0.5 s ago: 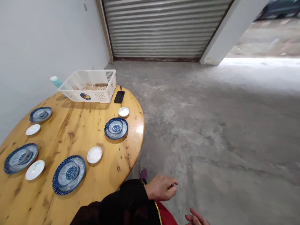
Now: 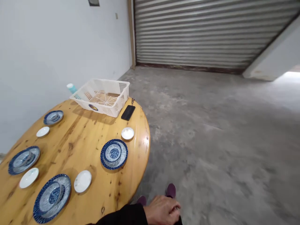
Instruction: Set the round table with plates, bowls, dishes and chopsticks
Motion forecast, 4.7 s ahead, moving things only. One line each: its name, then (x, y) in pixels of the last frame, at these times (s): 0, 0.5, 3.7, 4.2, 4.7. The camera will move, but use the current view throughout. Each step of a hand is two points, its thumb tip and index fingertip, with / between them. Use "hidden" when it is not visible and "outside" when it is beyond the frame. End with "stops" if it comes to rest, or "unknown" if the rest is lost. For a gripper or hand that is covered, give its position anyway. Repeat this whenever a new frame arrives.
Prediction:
bundle of wooden chopsticks: (112, 95) (112, 95) (112, 102) (112, 94) (113, 82)
left hand: (177, 212)/(183, 211) (174, 158)/(177, 158) unknown

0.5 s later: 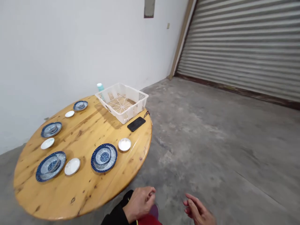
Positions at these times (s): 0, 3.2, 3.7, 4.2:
bundle of wooden chopsticks: (131, 101) (129, 106) (130, 100) (130, 90)
right hand: (186, 193)/(183, 192) (132, 110)/(133, 107) unknown

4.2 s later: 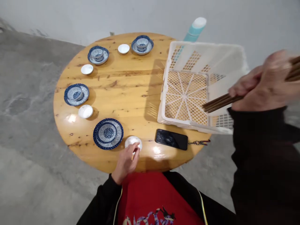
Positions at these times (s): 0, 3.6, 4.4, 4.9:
bundle of wooden chopsticks: (251, 89) (144, 119) (135, 123) (137, 126)
left hand: (138, 151)/(140, 145) (148, 129)/(139, 131) (140, 124)/(133, 132) (132, 123)/(129, 132)
right hand: (216, 78)/(205, 88) (124, 117)/(141, 129) (131, 126)/(143, 106) (153, 128)/(162, 122)

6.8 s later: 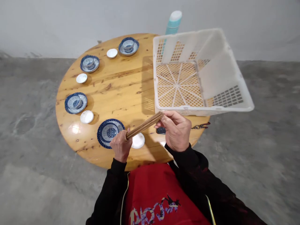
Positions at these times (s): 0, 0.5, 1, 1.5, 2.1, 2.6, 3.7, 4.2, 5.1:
bundle of wooden chopsticks: (142, 128) (118, 131) (140, 117) (139, 120) (128, 122) (128, 124) (110, 132) (109, 131) (106, 130)
pair of wooden chopsticks: hidden (177, 110) (154, 126) (150, 138) (142, 135) (141, 136) (135, 138) stops
left hand: (129, 130)/(127, 141) (118, 138)/(118, 145) (144, 132)/(144, 128) (153, 134)/(155, 138) (143, 128)/(147, 130) (141, 131)/(145, 133) (119, 139)/(124, 142) (117, 140)/(122, 141) (114, 140)/(118, 141)
right hand: (161, 116)/(161, 116) (218, 92)/(219, 93) (163, 119)/(162, 120) (148, 108)/(148, 107) (144, 142)/(146, 146) (141, 144)/(143, 149) (136, 144)/(137, 147) (136, 146)/(136, 149) (134, 146)/(134, 149)

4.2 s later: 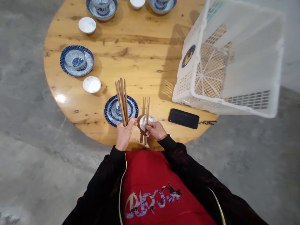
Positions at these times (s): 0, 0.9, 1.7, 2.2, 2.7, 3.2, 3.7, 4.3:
bundle of wooden chopsticks: (123, 106) (119, 103) (125, 121) (138, 152) (130, 200) (60, 190) (61, 149) (62, 121)
pair of wooden chopsticks: hidden hidden hidden hidden hidden hidden (21, 178) (65, 115)
left hand: (134, 118)/(136, 120) (129, 117)/(131, 119) (131, 137)/(134, 141) (144, 170)/(139, 178) (134, 195)/(131, 202) (79, 185)/(79, 193) unknown
right hand: (145, 128)/(146, 131) (143, 128)/(143, 131) (138, 127)/(135, 126) (161, 169)/(154, 159) outside/(142, 211) (30, 211)/(47, 200) outside/(21, 171) (74, 93)/(81, 97)

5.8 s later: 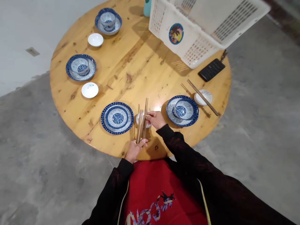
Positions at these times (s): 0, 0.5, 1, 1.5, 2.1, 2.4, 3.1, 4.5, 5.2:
bundle of wooden chopsticks: (140, 130) (140, 130) (141, 128) (141, 127) (134, 126) (133, 129) (129, 137) hidden (128, 141)
left hand: (147, 139)/(148, 145) (148, 139)/(148, 145) (148, 140)/(149, 145) (147, 138)/(148, 144) (141, 138)/(141, 141) unknown
right hand: (142, 115)/(146, 119) (144, 115)/(144, 118) (145, 117)/(142, 118) (145, 115)/(143, 118) (144, 118)/(146, 121) (142, 120)/(144, 123) (143, 120)/(144, 123) (145, 121)/(146, 125) (152, 126)/(151, 126)

